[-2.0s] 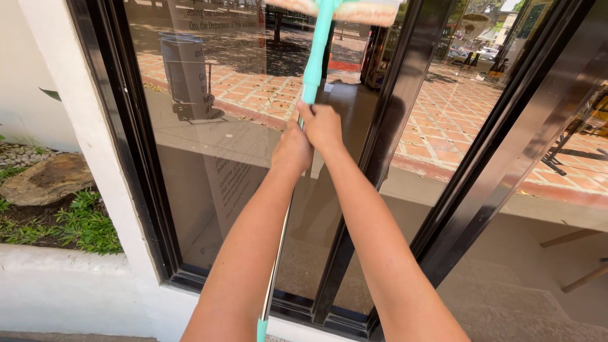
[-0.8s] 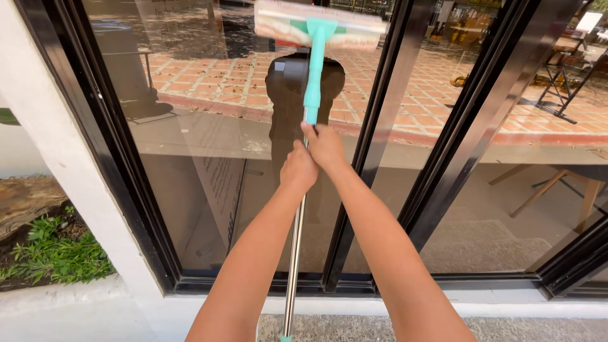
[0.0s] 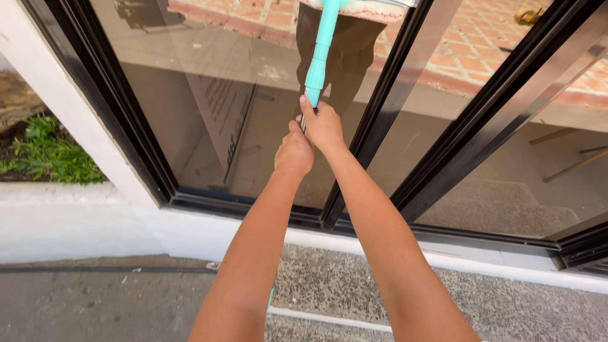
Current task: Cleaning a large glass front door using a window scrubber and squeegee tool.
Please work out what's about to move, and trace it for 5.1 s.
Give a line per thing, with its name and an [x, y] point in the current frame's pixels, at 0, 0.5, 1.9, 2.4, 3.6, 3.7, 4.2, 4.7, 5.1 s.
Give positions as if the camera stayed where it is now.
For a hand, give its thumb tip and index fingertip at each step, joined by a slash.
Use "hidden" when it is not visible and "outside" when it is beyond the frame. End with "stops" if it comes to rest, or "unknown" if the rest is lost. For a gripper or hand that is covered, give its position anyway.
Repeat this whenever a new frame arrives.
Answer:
teal window scrubber-squeegee with metal pole: [313, 94] [302, 145] [309, 129] [313, 117] [308, 160] [305, 178] [303, 196] [324, 96] [318, 145]
left hand: [307, 131]/[301, 134] [297, 179]/[289, 176] [305, 170]/[301, 165] [307, 151]/[305, 155] [302, 191]/[296, 196] [299, 206]/[293, 212] [298, 221]/[292, 228] [319, 131]/[321, 145] [313, 178]/[316, 196]
right hand: [300, 100]/[304, 118] [290, 150]/[298, 165] [299, 130]/[312, 137] [302, 119]/[313, 128] [300, 161]/[304, 168] [297, 177]/[301, 185] [295, 197]/[301, 210] [315, 95]/[317, 113] [307, 143]/[317, 151]

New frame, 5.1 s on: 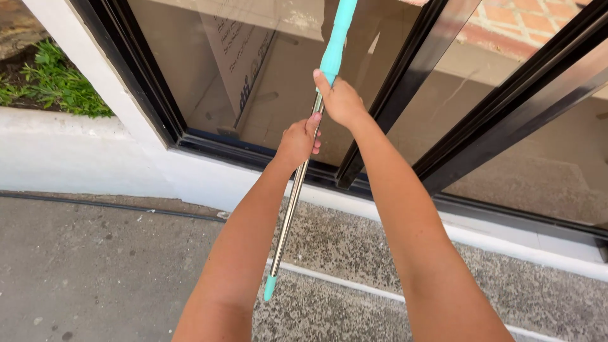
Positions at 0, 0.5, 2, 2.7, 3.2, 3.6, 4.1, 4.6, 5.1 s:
teal window scrubber-squeegee with metal pole: [327, 78] [311, 162] [302, 154] [301, 158] [302, 158] [304, 191] [305, 168] [304, 180] [299, 206]
left hand: [317, 116]/[320, 139] [305, 189]/[306, 208] [297, 177]/[296, 189] [293, 180]/[292, 192] [296, 177]/[296, 191] [296, 211]/[296, 225] [300, 189]/[297, 200] [299, 199]/[296, 212] [292, 224]/[289, 236]
right hand: [313, 71]/[326, 89] [301, 160]/[308, 171] [293, 153]/[301, 163] [292, 156]/[300, 170] [293, 157]/[300, 169] [294, 191]/[300, 202] [297, 166]/[301, 179] [295, 180]/[298, 188] [291, 204]/[293, 214]

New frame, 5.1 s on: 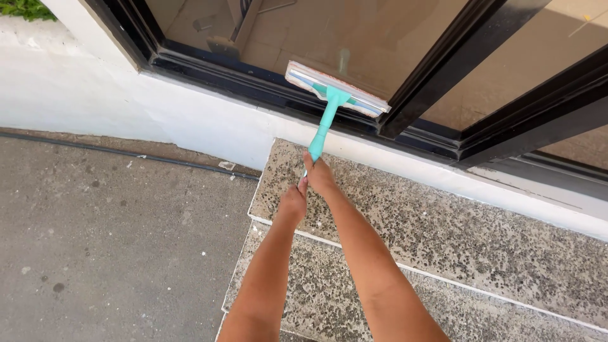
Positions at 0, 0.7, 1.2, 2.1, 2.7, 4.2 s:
teal window scrubber-squeegee with metal pole: [314, 155] [313, 157] [329, 81] hidden hidden hidden
left hand: [304, 179]/[299, 195] [303, 181]/[303, 198] [316, 120]/[314, 148] unknown
right hand: [304, 151]/[306, 165] [301, 153]/[308, 169] [314, 70]/[325, 106] unknown

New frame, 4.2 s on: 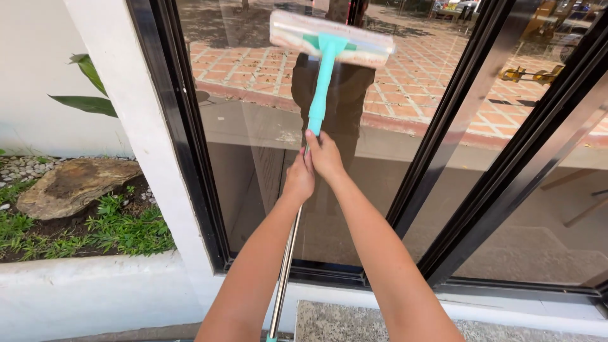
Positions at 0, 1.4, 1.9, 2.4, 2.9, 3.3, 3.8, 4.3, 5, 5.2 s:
teal window scrubber-squeegee with metal pole: [314, 126] [322, 28] [298, 124] [307, 93] outside [311, 16] [299, 148] [290, 217] [297, 122] [292, 152]
left hand: [308, 152]/[307, 155] [316, 56]/[321, 78] [293, 149]/[292, 151] [304, 118]/[304, 127] [324, 13]/[319, 28] [306, 55]/[306, 73] [298, 174]/[297, 173] [287, 239]/[287, 241] [295, 151]/[298, 156] [287, 175]/[291, 181]
right hand: [304, 132]/[308, 136] [317, 30]/[313, 44] [291, 130]/[297, 127] [298, 100]/[307, 97] outside [301, 23]/[311, 28] [292, 156]/[299, 150] [283, 222]/[289, 219] [291, 132]/[296, 126] [283, 162]/[292, 156]

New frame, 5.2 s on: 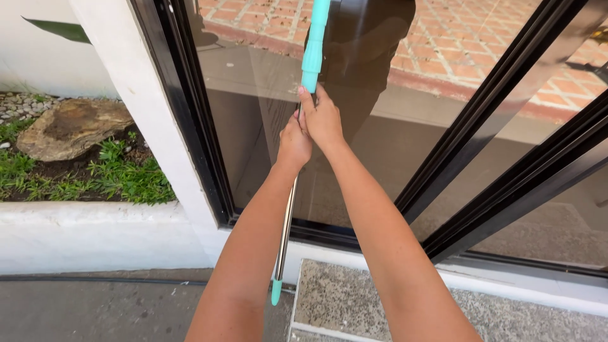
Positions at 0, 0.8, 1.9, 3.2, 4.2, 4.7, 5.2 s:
teal window scrubber-squeegee with metal pole: [309, 81] [287, 217] [291, 121] [283, 243] [285, 247] [286, 267] [299, 268]
left hand: [302, 110]/[305, 119] [282, 237]/[283, 244] [287, 148]/[288, 150] [281, 259]/[280, 267] [280, 262]/[280, 270] [282, 281]/[282, 292] [297, 284]/[298, 293]
right hand: [298, 90]/[308, 86] [278, 220]/[288, 220] [283, 130]/[287, 126] [276, 248]/[282, 245] [277, 252]/[283, 249] [281, 269]/[287, 270] [294, 268]/[300, 272]

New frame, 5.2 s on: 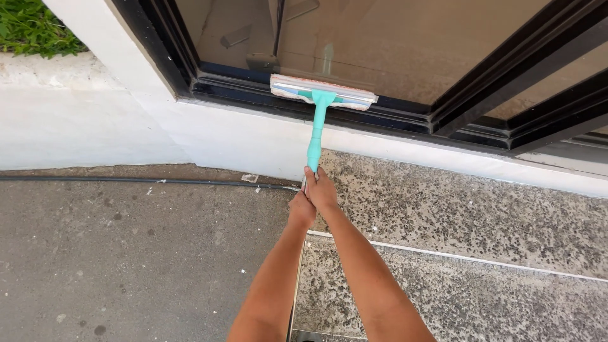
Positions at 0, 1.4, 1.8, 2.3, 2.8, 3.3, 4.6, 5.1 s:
teal window scrubber-squeegee with metal pole: [313, 164] [287, 122] outside hidden hidden hidden hidden hidden
left hand: [310, 189]/[311, 201] [282, 154]/[283, 173] [236, 1]/[242, 59] unknown
right hand: [307, 165]/[314, 169] [271, 127]/[288, 129] outside unknown

